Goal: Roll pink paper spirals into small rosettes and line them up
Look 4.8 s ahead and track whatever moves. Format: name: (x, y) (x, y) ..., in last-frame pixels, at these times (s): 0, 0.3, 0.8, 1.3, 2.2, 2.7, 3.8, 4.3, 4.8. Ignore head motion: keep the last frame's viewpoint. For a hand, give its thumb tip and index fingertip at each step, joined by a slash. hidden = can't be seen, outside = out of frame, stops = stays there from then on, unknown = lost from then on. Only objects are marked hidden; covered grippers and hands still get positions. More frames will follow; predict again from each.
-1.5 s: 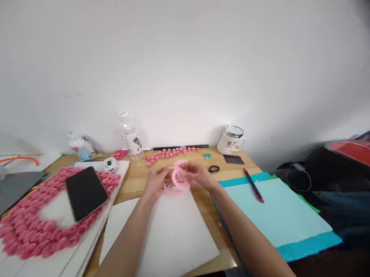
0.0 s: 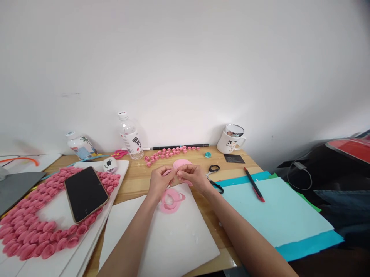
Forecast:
right hand: (184, 172)/(182, 172) (183, 172)/(183, 173) (185, 169)/(182, 173) (185, 172)/(183, 169) (185, 173)/(185, 168) (186, 172)/(187, 167) (186, 171)/(189, 168) (187, 170)/(186, 165) (186, 171)/(186, 165)

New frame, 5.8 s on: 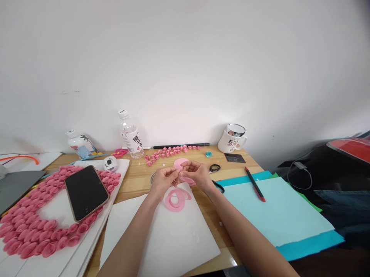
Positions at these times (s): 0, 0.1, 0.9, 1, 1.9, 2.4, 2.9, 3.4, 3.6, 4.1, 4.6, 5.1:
pink paper spiral strip: (176, 195) (176, 195) (182, 200) (183, 201) (179, 196) stops
left hand: (186, 170)/(186, 175) (187, 170)/(186, 176) (193, 179)/(188, 190) (193, 180)/(188, 190) (187, 170)/(187, 177) stops
right hand: (186, 173)/(187, 166) (186, 174)/(187, 166) (186, 190)/(183, 170) (186, 192)/(183, 171) (187, 168)/(184, 167) stops

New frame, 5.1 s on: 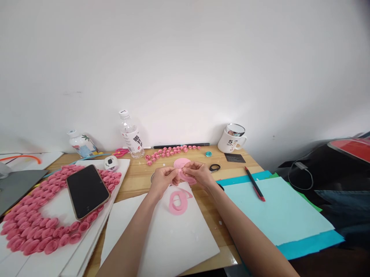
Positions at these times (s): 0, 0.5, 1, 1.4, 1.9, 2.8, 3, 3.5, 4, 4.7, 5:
pink paper spiral strip: (179, 193) (179, 193) (178, 193) (179, 192) (180, 191) (183, 187) (184, 187) (184, 186) (186, 183) stops

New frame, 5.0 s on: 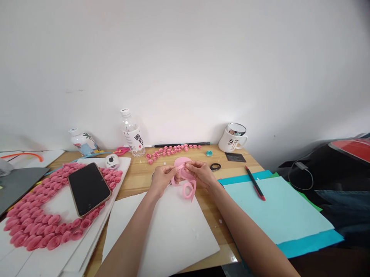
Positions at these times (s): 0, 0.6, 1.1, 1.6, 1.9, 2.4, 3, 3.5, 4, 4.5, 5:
pink paper spiral strip: (186, 182) (186, 182) (184, 179) (184, 176) stops

